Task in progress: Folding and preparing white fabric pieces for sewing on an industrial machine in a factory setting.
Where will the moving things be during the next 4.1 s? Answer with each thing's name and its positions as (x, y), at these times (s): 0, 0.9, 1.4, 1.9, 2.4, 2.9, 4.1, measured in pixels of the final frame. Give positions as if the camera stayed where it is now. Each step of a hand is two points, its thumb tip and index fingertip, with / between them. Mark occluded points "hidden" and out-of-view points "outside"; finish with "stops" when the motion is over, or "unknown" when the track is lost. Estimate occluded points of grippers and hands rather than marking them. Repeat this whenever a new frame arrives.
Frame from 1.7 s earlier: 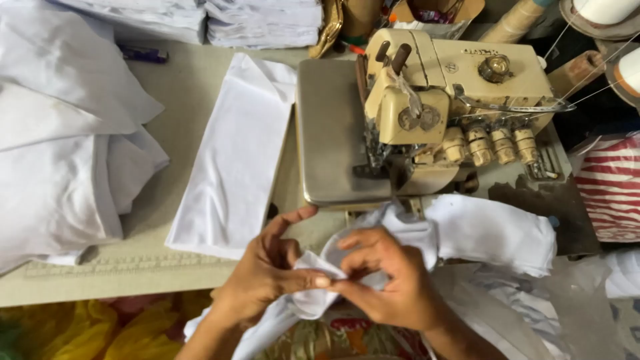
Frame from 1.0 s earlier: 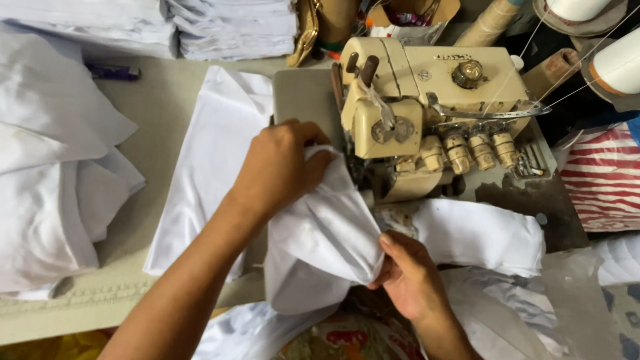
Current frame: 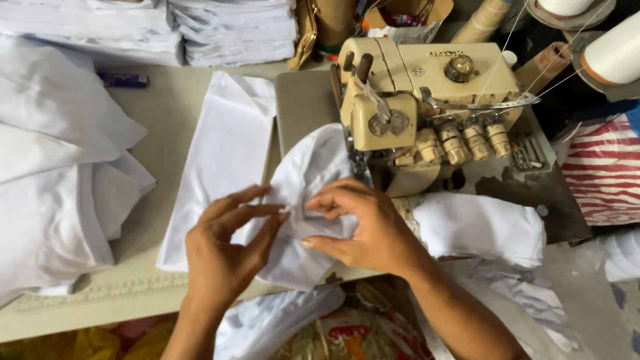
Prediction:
white fabric piece: (308, 200) (314, 240) (311, 215) (300, 210) (303, 202) (286, 185) hidden
left hand: (281, 217)/(281, 210) (264, 268)/(264, 210) (279, 272)/(270, 237) (228, 265)/(219, 242) (243, 273)/(229, 238) (276, 266)/(261, 248) (209, 278)/(229, 255)
right hand: (308, 247)/(307, 208) (345, 322)/(359, 309) (334, 286)/(343, 272) (331, 273)/(341, 267) (331, 263)/(383, 256) (302, 232)/(290, 177) (282, 299)/(283, 283)

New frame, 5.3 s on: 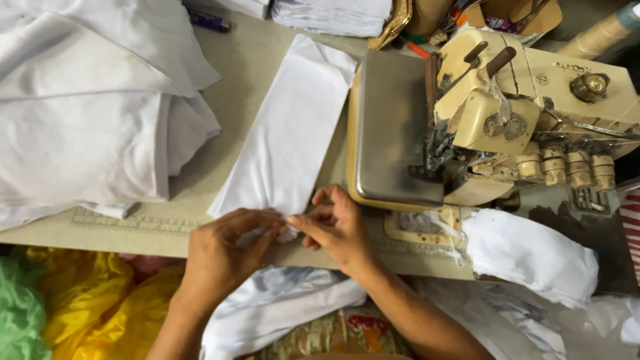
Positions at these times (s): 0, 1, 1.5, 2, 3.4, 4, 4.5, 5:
left hand: (278, 231)/(280, 225) (258, 228)/(278, 223) (284, 226)/(287, 214) (286, 235)/(288, 226) (223, 223)/(217, 210) (297, 218)/(285, 212) (274, 207)/(243, 183) (246, 182)/(243, 173)
right hand: (293, 218)/(317, 207) (298, 227)/(297, 206) (297, 220)/(301, 204) (299, 220)/(306, 197) (328, 159)/(312, 150) (345, 153)/(332, 144) (350, 143)/(342, 138) (352, 152)/(343, 139)

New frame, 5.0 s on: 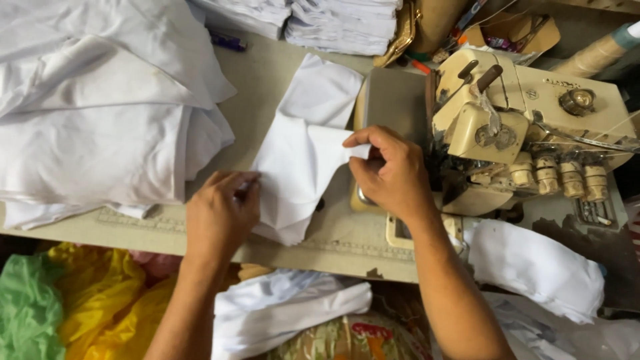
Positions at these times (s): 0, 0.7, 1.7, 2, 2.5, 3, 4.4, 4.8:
white fabric piece: (302, 150) (311, 141) (306, 147) (303, 147) (320, 158) (303, 149) outside (388, 229)
left hand: (258, 186)/(256, 178) (305, 194)/(287, 159) (270, 192)/(264, 194) (216, 219)/(211, 204) (311, 139)/(342, 108) (261, 200)/(264, 198) (240, 34)/(221, 26) (166, 160)/(69, 98)
right hand: (356, 158)/(348, 147) (355, 157)/(349, 149) (356, 157)/(351, 151) (363, 159)/(357, 154) (355, 163)/(353, 156) (361, 158)/(354, 147) outside outside

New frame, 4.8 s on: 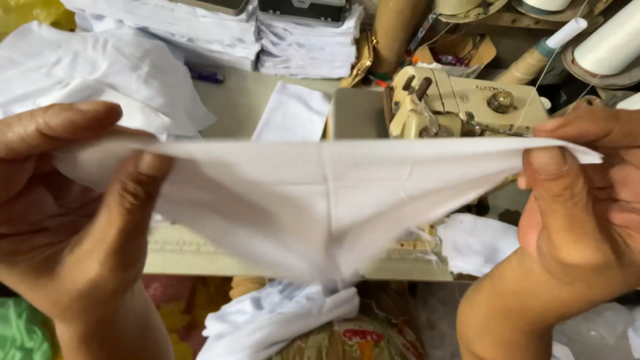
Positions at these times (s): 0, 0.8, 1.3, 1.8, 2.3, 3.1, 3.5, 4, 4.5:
white fabric piece: (335, 195) (346, 330) (325, 231) (322, 222) (326, 202) (297, 169) (414, 232) (436, 223) (350, 252)
left hand: (163, 157)/(90, 114) outside/(213, 332) (241, 192)/(243, 189) (235, 189)/(239, 185) (247, 144)/(254, 136) (178, 174)/(170, 160) (344, 249)/(366, 220) (392, 248)/(388, 214) (261, 228)/(255, 197)
right hand: (547, 146)/(557, 133) (507, 318)/(503, 310) (412, 189)/(414, 188) (373, 253)/(388, 239) (372, 267)/(369, 263) (381, 196)/(362, 167) (447, 206)/(450, 200) (411, 247)/(412, 238) (440, 219)/(438, 212)

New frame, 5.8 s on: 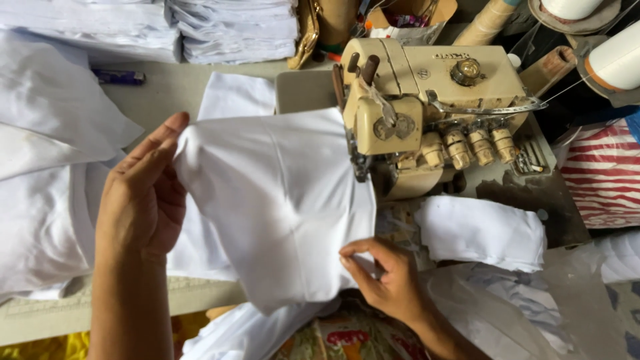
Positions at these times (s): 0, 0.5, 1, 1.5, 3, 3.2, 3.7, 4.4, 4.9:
white fabric piece: (285, 205) (241, 194) (389, 259) (364, 276) (323, 243) (314, 232) (312, 218) (315, 249) (316, 227)
left hand: (171, 142)/(183, 119) (122, 214)/(118, 180) (316, 314)/(327, 278) (285, 335)/(280, 321) (323, 173)/(321, 167) (339, 141)/(337, 128) (290, 212)/(298, 202) (272, 261)/(255, 225) (266, 288)/(271, 238)
right hand: (345, 258)/(342, 255) (331, 181)/(314, 147) (410, 190)/(417, 182) (420, 201)/(424, 193) (376, 243)/(375, 258) (386, 217)/(373, 222) (356, 238)/(355, 216) (348, 343)/(352, 328) (342, 300)/(367, 293)

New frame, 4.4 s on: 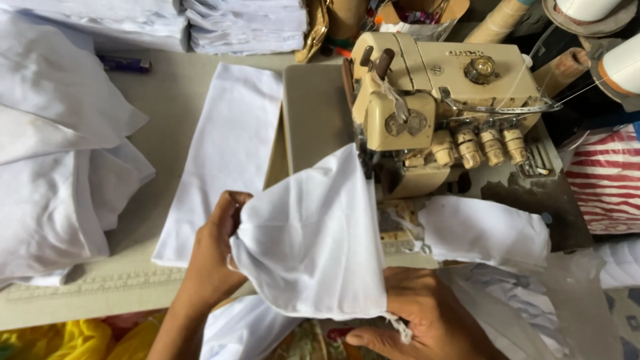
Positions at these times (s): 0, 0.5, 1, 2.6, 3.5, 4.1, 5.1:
white fabric piece: (315, 240) (317, 218) (308, 210) (343, 263) hidden hidden hidden
bundle of white fabric pieces: (245, 330) (245, 330) (245, 330) (245, 330) (230, 352) hidden (138, 202)
left hand: (272, 250)/(256, 214) (265, 278)/(271, 228) (240, 278)/(243, 237) (300, 318)/(303, 287) (281, 330)/(263, 284) unknown
right hand: (346, 334)/(350, 319) (341, 291)/(367, 285) (342, 256)/(338, 244) (387, 239)/(373, 218) (370, 336)/(362, 317) (365, 330)/(355, 308) (351, 342)/(343, 325)

